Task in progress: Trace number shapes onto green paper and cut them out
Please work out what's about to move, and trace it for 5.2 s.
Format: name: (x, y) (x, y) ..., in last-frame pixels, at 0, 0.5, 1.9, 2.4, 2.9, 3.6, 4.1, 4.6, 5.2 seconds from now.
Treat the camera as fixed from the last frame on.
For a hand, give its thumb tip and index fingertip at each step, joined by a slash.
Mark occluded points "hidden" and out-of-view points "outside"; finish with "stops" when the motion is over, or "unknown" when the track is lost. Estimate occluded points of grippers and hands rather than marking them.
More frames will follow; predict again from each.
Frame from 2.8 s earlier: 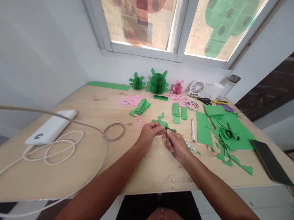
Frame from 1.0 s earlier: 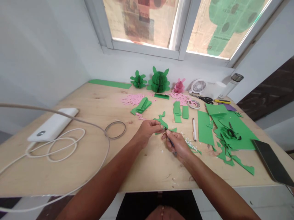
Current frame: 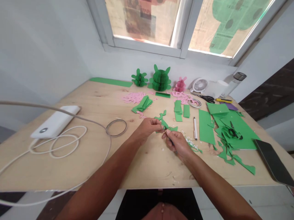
small black thread snips: (170, 139) (170, 139) (168, 139) (168, 139) (167, 140) (170, 139) (169, 139) (170, 137) (193, 127)
green paper number cutout: (164, 124) (164, 124) (164, 127) (164, 127) (164, 127) (165, 127) (165, 128) (165, 129) (169, 129)
left hand: (166, 128)/(160, 129) (165, 128)/(161, 130) (163, 131)/(160, 132) (163, 133)/(161, 133) (163, 134)/(160, 134) (164, 130)/(163, 131) (163, 130)/(163, 132) (163, 129)/(162, 131) (162, 132)/(164, 134)
right hand: (166, 129)/(163, 138) (166, 129)/(163, 138) (165, 130)/(162, 139) (165, 130)/(163, 140) (164, 131)/(163, 140) (166, 129)/(163, 139) (166, 129)/(163, 139) (168, 128)/(165, 138) (191, 118)/(186, 122)

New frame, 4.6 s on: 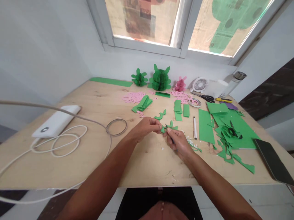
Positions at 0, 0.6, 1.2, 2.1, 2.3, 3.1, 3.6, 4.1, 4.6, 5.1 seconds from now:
small black thread snips: (170, 136) (192, 126) (190, 126) (180, 126) (181, 126) (185, 124) (197, 125) (182, 136) (196, 134) (206, 148)
green paper number cutout: (164, 128) (171, 128) (169, 128) (171, 121) (172, 119) (166, 122) (164, 122) (156, 123) (152, 120) (149, 127)
long green paper offcut: hidden (176, 129) (176, 129) (172, 127) (171, 127) (174, 127) (173, 126) (173, 126) (173, 126) (184, 132)
left hand: (162, 128)/(161, 131) (162, 132)/(164, 134) (162, 135)/(163, 135) (169, 132)/(165, 132) (167, 122)/(164, 122) (165, 119)/(161, 123) (163, 120)/(160, 124) (155, 123)/(152, 127) (151, 123)/(153, 123) (186, 151)/(190, 138)
right hand: (167, 127)/(165, 137) (191, 118)/(186, 122) (187, 119)/(185, 122) (170, 127)/(173, 130) (170, 126)/(174, 129) (175, 123)/(177, 126) (198, 114)/(191, 118) (176, 134)/(173, 140) (190, 128)/(183, 131) (200, 139)/(191, 139)

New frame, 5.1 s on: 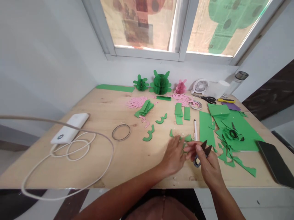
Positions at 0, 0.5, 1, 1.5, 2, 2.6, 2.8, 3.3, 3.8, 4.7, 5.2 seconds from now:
small black thread snips: (202, 153) (206, 157) (204, 162) (200, 161) (201, 162) (198, 160) (197, 158) (196, 140) (190, 141) (193, 151) (191, 151)
green paper number cutout: (149, 134) (153, 130) (163, 139) stops
green paper number cutout: (162, 119) (162, 119) (162, 119) (162, 119) (162, 119) (162, 119) (162, 119) (171, 135) (176, 147) (162, 137) (163, 136)
left hand: (185, 155)/(189, 142) (162, 151)/(160, 137) (151, 131)/(153, 127) (143, 134)/(146, 131) (144, 129)/(147, 129) (158, 125)/(159, 124) (158, 126)/(159, 125) (173, 145)/(168, 141) (172, 147)/(170, 145) (159, 135)/(160, 139) (157, 136)/(160, 139)
right hand: (196, 145)/(189, 145) (200, 148)/(192, 147) (199, 154)/(190, 152) (194, 154)/(186, 154) (195, 153)/(187, 154) (192, 152)/(184, 154) (191, 152)/(184, 154) (186, 135)/(184, 134) (177, 139)/(180, 140) (182, 150)/(181, 156) (180, 149)/(179, 154)

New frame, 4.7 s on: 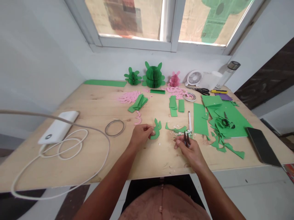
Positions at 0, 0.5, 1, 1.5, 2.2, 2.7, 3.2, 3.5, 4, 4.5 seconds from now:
small black thread snips: (187, 141) (185, 140) (183, 139) (179, 129) (164, 114) (164, 112) (169, 114) (165, 116) (165, 117) (162, 119)
green paper number cutout: (157, 129) (157, 128) (157, 127) (158, 126) (158, 127) (157, 127) (158, 124) (157, 122) (158, 123) (159, 123)
left hand: (154, 128)/(154, 132) (152, 129)/(155, 131) (157, 128)/(157, 127) (155, 129)/(156, 130) (156, 130)/(157, 131) (156, 125)/(158, 124) (158, 116)/(157, 118) (158, 116)/(157, 117) (158, 117)/(157, 118) (161, 117)/(159, 119)
right hand: (176, 140)/(176, 145) (174, 140)/(174, 144) (173, 140)/(173, 144) (170, 130)/(168, 131) (160, 122)/(159, 120) (160, 121)/(158, 118) (167, 109)/(163, 112) (165, 115)/(162, 118) (164, 119)/(162, 119) (162, 122)/(159, 120)

